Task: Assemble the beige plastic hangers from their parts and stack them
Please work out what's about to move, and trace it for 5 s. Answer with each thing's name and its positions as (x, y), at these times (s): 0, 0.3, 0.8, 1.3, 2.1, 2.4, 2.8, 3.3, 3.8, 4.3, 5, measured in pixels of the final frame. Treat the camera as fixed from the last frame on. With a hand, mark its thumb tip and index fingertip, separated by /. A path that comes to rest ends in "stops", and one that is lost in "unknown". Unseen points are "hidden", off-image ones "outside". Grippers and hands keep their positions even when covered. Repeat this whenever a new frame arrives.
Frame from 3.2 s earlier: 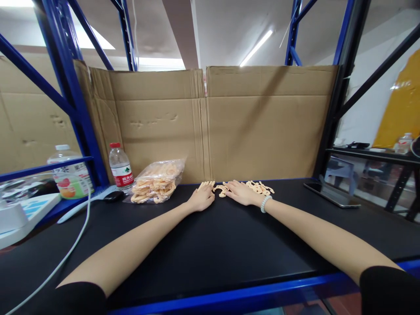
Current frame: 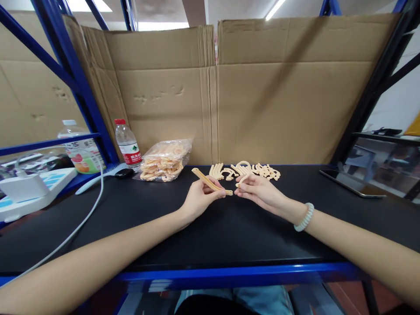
beige plastic hanger arm: (210, 184) (209, 191) (213, 191) (212, 191) (219, 195) (216, 187) (210, 183) (210, 185) (206, 182) stops
beige plastic hanger hook: (241, 179) (240, 185) (240, 187) (240, 187) (240, 187) (240, 186) (237, 185) (234, 183) (231, 179) stops
beige plastic hanger arm: (236, 170) (236, 170) (236, 170) (236, 170) (236, 170) (236, 170) (236, 170) (236, 170) (237, 170) (246, 170) (242, 164)
left hand: (229, 193)/(220, 188) (229, 197)/(223, 191) (233, 200)/(226, 196) (233, 200)/(226, 197) (234, 200)/(229, 199) (234, 201)/(229, 196) (230, 194)/(223, 191) (235, 200)/(232, 196) (232, 193)/(227, 191) stops
right hand: (239, 186)/(241, 183) (235, 193)/(235, 190) (236, 196)/(237, 193) (237, 198)/(237, 193) (234, 199)/(237, 196) (233, 199)/(238, 196) (233, 190)/(233, 194) (239, 178)/(233, 181) (241, 180)/(237, 178) (244, 167)/(240, 171) (246, 181)/(247, 166)

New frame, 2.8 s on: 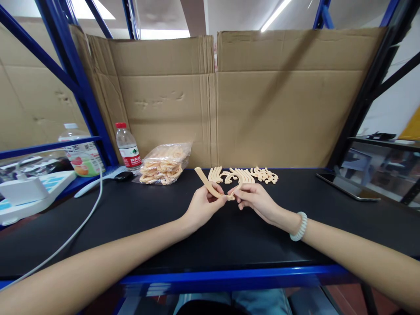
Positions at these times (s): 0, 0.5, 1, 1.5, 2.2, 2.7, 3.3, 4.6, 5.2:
beige plastic hanger arm: (209, 186) (209, 189) (205, 185) (204, 186) (204, 186) (205, 187) (207, 189) (213, 192) (218, 200)
beige plastic hanger hook: (236, 188) (233, 187) (230, 183) (229, 183) (228, 184) (225, 186) (223, 190) (232, 184) (236, 188)
beige plastic hanger arm: (235, 173) (235, 173) (236, 173) (245, 173) (241, 168) (243, 178) (239, 185) (252, 192) (258, 200)
left hand: (229, 197)/(222, 194) (233, 203)/(231, 200) (231, 196)/(226, 194) (229, 194)/(225, 193) (228, 195)/(225, 193) (229, 200)/(222, 196) (229, 204)/(223, 199) (218, 187)/(214, 186) (215, 201)/(216, 201)
right hand: (232, 193)/(232, 197) (238, 182)/(232, 185) (240, 183)/(236, 181) (243, 171)/(239, 175) (244, 184)/(246, 170) (233, 199)/(234, 189) (232, 203)/(232, 197) (257, 192)/(258, 187) (265, 203)/(266, 200)

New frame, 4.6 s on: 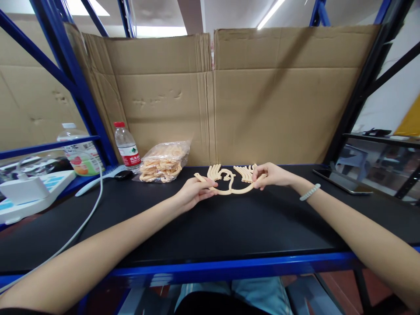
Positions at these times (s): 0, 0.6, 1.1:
beige plastic hanger arm: (212, 188) (217, 196) (217, 193)
beige plastic hanger arm: (249, 187) (255, 195) (254, 191)
left hand: (216, 183)/(213, 182) (214, 197)/(215, 197) (210, 192)/(215, 194)
right hand: (254, 188)/(255, 183) (262, 198)/(263, 196) (258, 193)/(260, 192)

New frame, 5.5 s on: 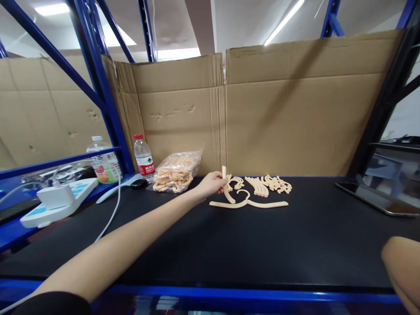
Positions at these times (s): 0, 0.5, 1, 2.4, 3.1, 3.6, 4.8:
beige plastic hanger arm: (226, 188) (222, 193) (219, 190) (221, 200) stops
left hand: (226, 180)/(227, 182) (223, 182)/(219, 186) (235, 200)/(224, 187) (241, 212)/(238, 207) (242, 212)/(235, 206) (242, 214)/(236, 208) (245, 213)/(237, 208)

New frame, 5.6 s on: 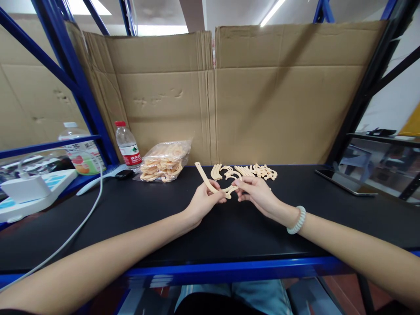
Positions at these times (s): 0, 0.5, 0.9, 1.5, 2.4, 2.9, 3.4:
left hand: (228, 196)/(221, 190) (231, 193)/(227, 194) stops
right hand: (233, 182)/(233, 187) (242, 170)/(241, 173) (243, 180)/(238, 180) (249, 159)/(246, 162) (235, 192)/(233, 182) (233, 198)/(229, 186) (230, 200)/(230, 193)

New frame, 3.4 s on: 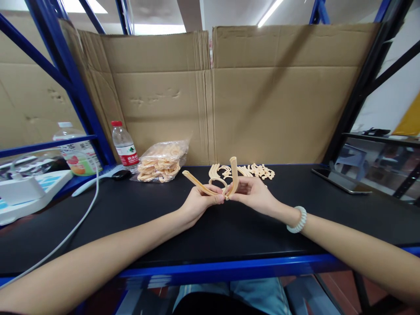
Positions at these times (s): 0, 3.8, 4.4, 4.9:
beige plastic hanger arm: (201, 186) (212, 194) stops
beige plastic hanger arm: (235, 179) (250, 192) stops
left hand: (228, 199)/(223, 195) (202, 187)/(209, 187) (200, 186)/(207, 186) (198, 185)/(204, 183)

